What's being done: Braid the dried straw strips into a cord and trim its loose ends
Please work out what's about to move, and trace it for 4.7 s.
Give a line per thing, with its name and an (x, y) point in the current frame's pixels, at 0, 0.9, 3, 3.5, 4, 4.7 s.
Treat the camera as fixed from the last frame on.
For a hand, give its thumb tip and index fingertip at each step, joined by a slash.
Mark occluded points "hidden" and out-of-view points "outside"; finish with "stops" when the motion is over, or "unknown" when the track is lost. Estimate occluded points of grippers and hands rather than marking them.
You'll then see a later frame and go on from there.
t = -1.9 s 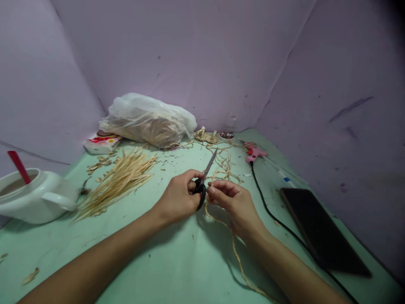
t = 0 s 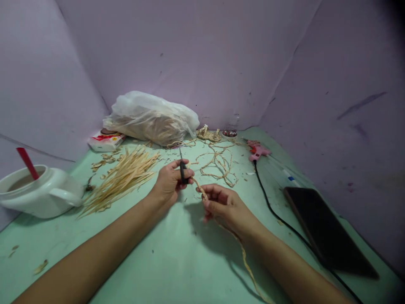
black-handled scissors: (182, 165) (186, 157) (167, 99) (191, 162) (194, 161) (196, 163)
braided straw cord: (204, 194) (198, 199) (209, 183) (201, 194) (202, 193) (211, 183)
left hand: (195, 173)/(188, 163) (183, 169)/(186, 159) (175, 106)/(171, 101) (200, 170)/(198, 168) (200, 174)/(196, 163) (204, 174)/(200, 168)
right hand: (200, 205)/(198, 193) (200, 203)/(195, 202) (206, 189)/(206, 191) (199, 200)/(200, 201) (199, 198)/(201, 207) (209, 186)/(210, 186)

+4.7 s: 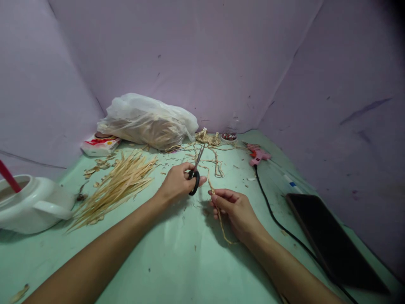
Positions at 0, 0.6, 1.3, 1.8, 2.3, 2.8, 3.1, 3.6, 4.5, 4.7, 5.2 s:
black-handled scissors: (196, 170) (203, 188) (203, 188) (189, 171) (188, 168) (196, 171) (204, 188) (205, 190) (207, 192) (208, 190) (199, 186)
braided straw cord: (212, 193) (220, 193) (222, 189) (204, 200) (203, 205) (208, 197) (223, 188) (223, 188) (221, 190) stops
left hand: (204, 182)/(200, 176) (192, 199)/(202, 183) (189, 197)/(202, 197) (199, 176)/(195, 173) (202, 182)/(193, 170) (207, 183)/(200, 174) (198, 199)/(202, 187) (192, 201)/(206, 188) (193, 204)/(207, 198) (193, 201)/(205, 201) (189, 197)/(202, 181)
right hand: (210, 196)/(211, 195) (215, 190)/(214, 190) (217, 189)/(214, 184) (204, 207)/(201, 207) (201, 213)/(198, 210) (208, 201)/(205, 202) (219, 186)/(218, 187) (218, 187)/(217, 191) (218, 192)/(215, 198) (218, 191)/(216, 193) (216, 192)/(214, 183)

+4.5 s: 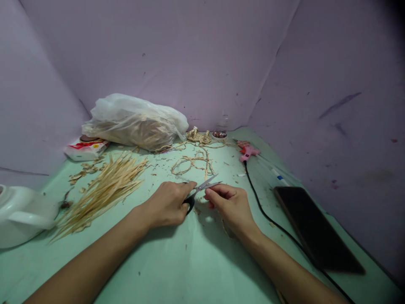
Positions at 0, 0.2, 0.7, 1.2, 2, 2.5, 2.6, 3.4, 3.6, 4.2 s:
black-handled scissors: (197, 191) (197, 189) (189, 185) (190, 186) (183, 168) (186, 173) (188, 179) (194, 187) (194, 188) (194, 181)
left hand: (183, 204)/(197, 197) (183, 201)/(194, 200) (179, 197)/(192, 180) (177, 197)/(191, 181) (184, 186)/(186, 171) (186, 189)/(190, 178) (184, 191)/(192, 182) (183, 200)/(194, 183) (183, 199)/(195, 184) (187, 195)/(196, 187)
right hand: (206, 191)/(204, 197) (206, 189)/(205, 192) (204, 191)/(203, 182) (205, 191)/(202, 182) (206, 189)/(204, 179) (206, 193)/(203, 191) (206, 192)/(202, 188) (209, 184)/(206, 188) (209, 184)/(205, 186) (214, 182)/(211, 175)

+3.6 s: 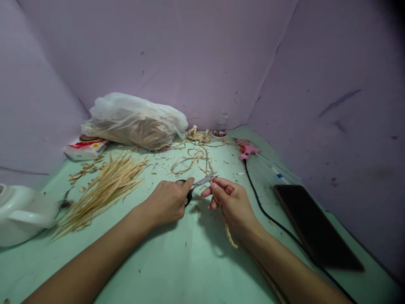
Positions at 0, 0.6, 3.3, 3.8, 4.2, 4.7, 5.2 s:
black-handled scissors: (194, 187) (193, 179) (181, 159) (175, 148) (164, 149) (179, 152) (183, 156)
braided straw cord: (212, 183) (216, 184) (205, 184) (191, 199) (185, 210) (195, 192) (197, 197)
left hand: (183, 198)/(195, 182) (186, 193)/(195, 186) (191, 155)/(189, 160) (178, 154)/(179, 151) (173, 154)/(167, 151) (187, 157)/(184, 155) (190, 161)/(188, 158)
right hand: (208, 183)/(204, 185) (213, 180)/(210, 174) (206, 183)/(201, 181) (189, 199)/(186, 201) (182, 216)/(191, 220) (193, 200)/(195, 188) (195, 195)/(193, 196)

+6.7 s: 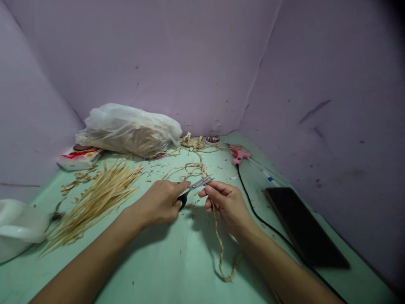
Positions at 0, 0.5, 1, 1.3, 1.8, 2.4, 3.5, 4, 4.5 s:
black-handled scissors: (190, 189) (183, 177) (186, 179) (184, 177) (195, 190) (192, 190) hidden (162, 167) (170, 170)
braided straw cord: (209, 189) (206, 188) (206, 188) (205, 186) (214, 189) (212, 189) (186, 209) (181, 218) (186, 207)
left hand: (175, 202)/(192, 192) (174, 191)/(183, 189) (176, 192)/(188, 183) (175, 190)/(184, 183) (184, 201)/(193, 192) (180, 203)/(187, 194) unknown
right hand: (203, 187)/(202, 188) (204, 189)/(200, 180) (207, 191)/(200, 183) (203, 186)/(201, 187) (208, 183)/(209, 186) (207, 184)/(209, 182) (183, 211)/(184, 208) (176, 225)/(180, 224) (184, 208)/(180, 210)

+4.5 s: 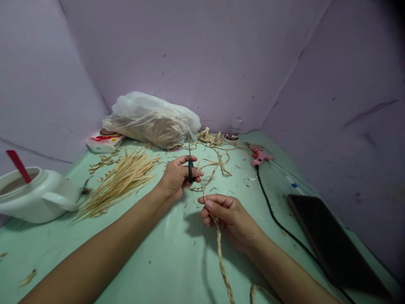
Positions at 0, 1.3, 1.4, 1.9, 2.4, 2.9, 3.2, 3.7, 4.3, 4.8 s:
black-handled scissors: (190, 161) (207, 186) (207, 186) (204, 185) (192, 170) (193, 176) (200, 179) (189, 162) (192, 162) (195, 164)
braided straw cord: (205, 200) (229, 192) (229, 192) (228, 193) (221, 190) (202, 207) (197, 212) (199, 213) (199, 205) (212, 199)
left hand: (202, 173)/(194, 160) (193, 194)/(207, 178) (192, 194)/(207, 178) (188, 191)/(206, 180) (199, 176)/(197, 173) (203, 179)/(197, 179) (205, 189)/(205, 184) (198, 173)/(194, 162) (205, 175)/(198, 161) (207, 176)/(199, 164)
right hand: (205, 200)/(199, 201) (222, 187)/(222, 184) (222, 187)/(222, 185) (221, 187)/(222, 188) (218, 191)/(216, 186) (200, 212)/(199, 204) (198, 219)/(192, 209) (199, 220)/(194, 215) (200, 219)/(195, 203) (206, 203)/(205, 197)

